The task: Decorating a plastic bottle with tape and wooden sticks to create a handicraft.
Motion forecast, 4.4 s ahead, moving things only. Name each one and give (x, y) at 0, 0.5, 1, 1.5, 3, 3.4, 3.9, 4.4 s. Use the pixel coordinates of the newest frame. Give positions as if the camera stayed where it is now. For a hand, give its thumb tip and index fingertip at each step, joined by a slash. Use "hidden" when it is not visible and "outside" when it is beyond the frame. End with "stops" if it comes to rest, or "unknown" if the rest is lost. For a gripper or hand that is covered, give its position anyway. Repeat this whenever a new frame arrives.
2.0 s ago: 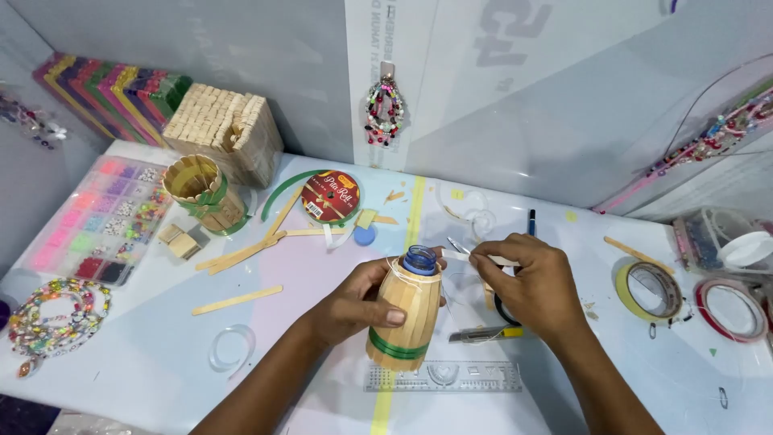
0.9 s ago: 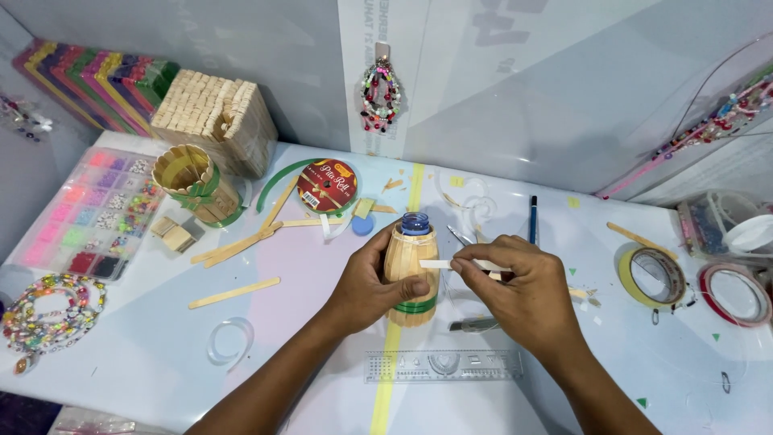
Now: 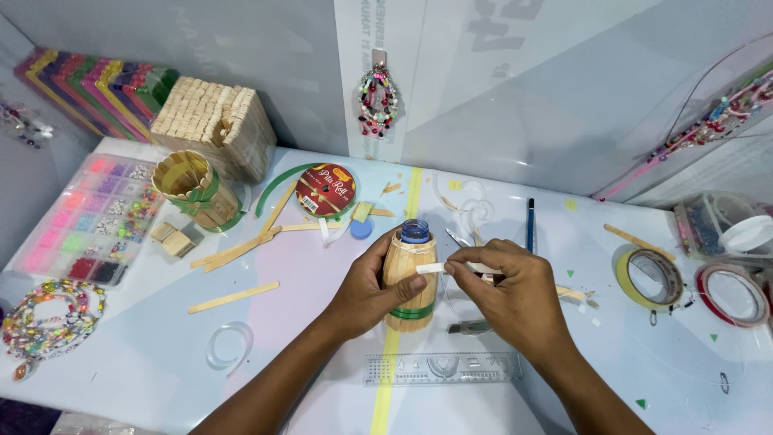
plastic bottle covered with wooden sticks: (411, 277) (410, 278) (409, 279) (408, 280) (404, 288) (406, 291) (407, 291) (407, 298)
left hand: (427, 281)/(416, 227) (426, 280)/(417, 229) (422, 277)/(419, 231) (417, 278)/(420, 231) (409, 278)/(420, 230) (408, 285)/(419, 227) (409, 286)/(421, 228) (403, 286)/(430, 248)
right hand: (454, 266)/(448, 264) (453, 267)/(448, 264) (450, 268)/(444, 266) (446, 270)/(438, 266) (444, 278)/(445, 267) (443, 276)/(444, 270) (441, 275)/(441, 271) (437, 281)/(432, 274)

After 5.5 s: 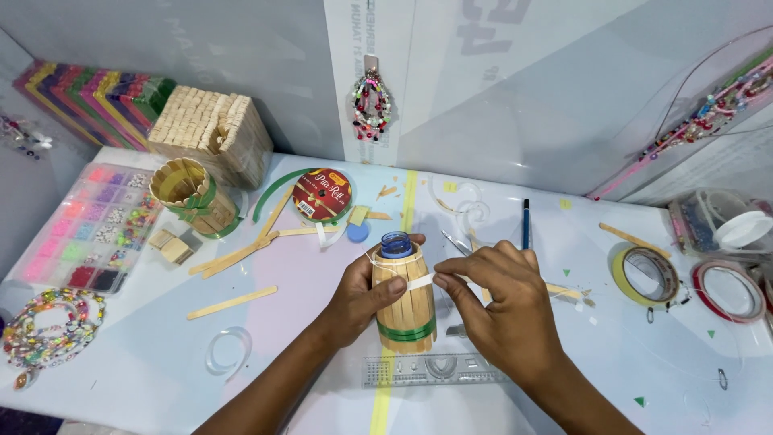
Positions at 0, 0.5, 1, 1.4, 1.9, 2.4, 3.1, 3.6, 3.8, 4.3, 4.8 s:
plastic bottle covered with wooden sticks: (403, 295) (405, 298) (409, 296) (401, 295) (406, 298) (401, 281) (404, 260) (394, 261) (397, 264) (394, 262) (398, 269)
left hand: (402, 281)/(418, 243) (403, 286)/(421, 233) (381, 262)/(415, 229) (407, 277)/(416, 229) (373, 255)/(413, 226) (413, 285)/(384, 212) (434, 290)/(392, 214) (424, 287)/(394, 219) (424, 290)/(405, 229) (423, 284)/(401, 230) (428, 292)/(413, 238)
right hand: (438, 277)/(440, 273) (434, 281)/(435, 275) (437, 280)/(435, 273) (429, 283)/(428, 278) (437, 281)/(431, 269) (432, 279)/(432, 272) (436, 271)/(431, 260) (441, 269)/(439, 257) (441, 267)/(442, 254) (442, 268)/(442, 259) (443, 262)/(442, 251)

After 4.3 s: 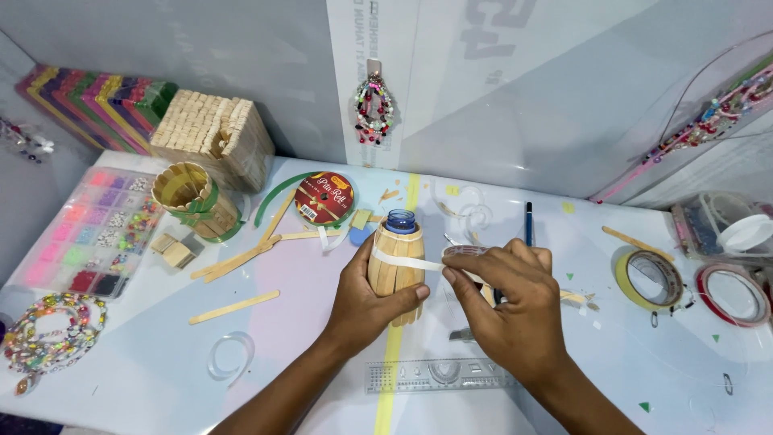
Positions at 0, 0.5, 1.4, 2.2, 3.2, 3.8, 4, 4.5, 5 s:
plastic bottle covered with wooden sticks: (397, 266) (401, 273) (408, 280) (409, 284) (410, 288) (402, 264) (393, 263) (401, 273) (394, 268)
roll of white double-sided tape: (473, 262) (480, 272) (481, 277) (474, 276) (474, 282) (460, 286) (470, 285) (469, 261) (471, 263)
left hand: (427, 288)/(404, 233) (432, 297)/(416, 241) (433, 309)/(427, 246) (433, 317)/(430, 256) (429, 310)/(406, 245) (432, 294)/(407, 237) (421, 285)/(399, 233) (422, 289)/(412, 245) (412, 272)/(398, 234)

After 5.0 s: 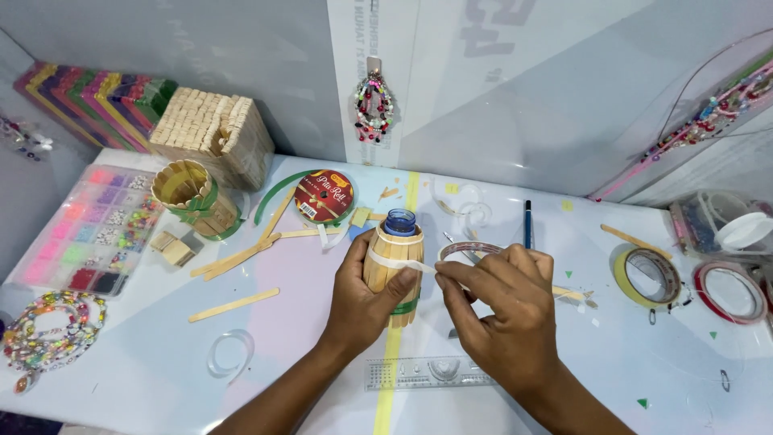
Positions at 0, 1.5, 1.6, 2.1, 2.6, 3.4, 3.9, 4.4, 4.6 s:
plastic bottle covered with wooden sticks: (394, 266) (407, 284) (407, 285) (410, 288) (412, 276) (400, 277) (405, 287) (407, 293) (405, 295)
roll of white double-sided tape: (470, 260) (470, 280) (469, 280) (474, 280) (468, 287) (469, 266) (469, 265) (466, 275) (463, 278)
left hand: (412, 269)/(397, 232) (390, 258)/(419, 242) (388, 259)/(421, 241) (363, 253)/(425, 240) (408, 264)/(421, 234) (418, 275)/(403, 223) (419, 287)/(409, 226) (423, 301)/(417, 231) (405, 292)/(416, 231)

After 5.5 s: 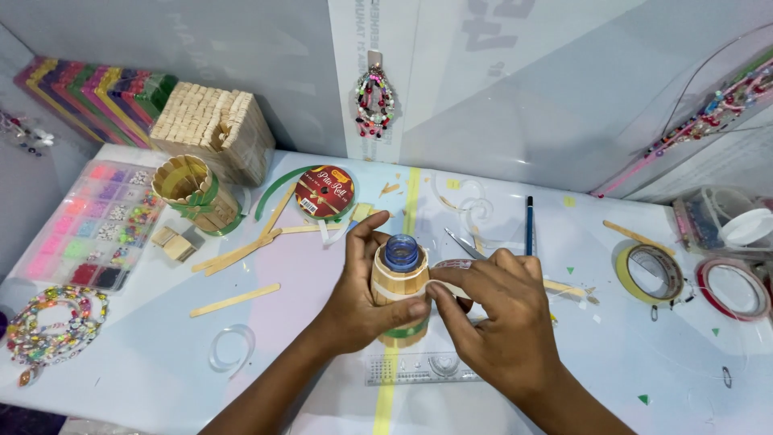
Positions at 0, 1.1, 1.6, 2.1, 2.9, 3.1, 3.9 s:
plastic bottle covered with wooden sticks: (400, 290) (398, 291) (399, 302) (404, 305) (401, 308) (395, 298) (389, 296)
roll of white double-sided tape: (460, 277) (474, 277) (475, 274) (474, 281) (464, 281) (458, 280) (429, 294)
left hand: (423, 306)/(388, 217) (414, 300)/(392, 208) (401, 318)/(400, 213) (398, 317)/(411, 223) (399, 308)/(413, 219) (424, 320)/(405, 215) (414, 322)/(424, 242)
right hand: (433, 283)/(432, 279) (441, 298)/(445, 293) (447, 299)/(447, 290) (449, 297)/(446, 286) (441, 294)/(436, 283) (435, 294)/(432, 284) (428, 315)/(439, 278)

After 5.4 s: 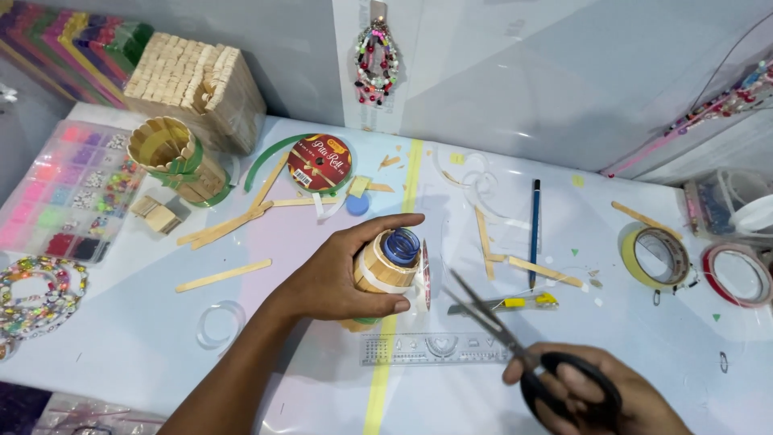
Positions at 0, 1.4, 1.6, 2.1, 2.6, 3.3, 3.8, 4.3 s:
plastic bottle covered with wooden sticks: (384, 272) (399, 299) (397, 298) (352, 280) (339, 275) (353, 283) (406, 286) (395, 303)
roll of white double-sided tape: (425, 275) (452, 290) (449, 293) (445, 275) stops
black-handled scissors: (522, 353) (471, 360) (466, 360) (462, 329) (434, 307) (432, 302) (424, 274) (414, 240)
left hand: (404, 306)/(421, 219) (403, 337)/(444, 261) (399, 335)/(441, 263) (361, 300)/(392, 202) (327, 270)/(385, 191) (352, 297)/(396, 202) (330, 322)/(395, 184) (347, 350)/(424, 262)
right hand: (558, 366)/(503, 375) (473, 355)/(443, 379) (470, 354)/(441, 378) (470, 319)/(440, 340) (427, 326)/(438, 312) (429, 316)/(443, 265) (383, 338)/(392, 256) (383, 359)/(380, 280)

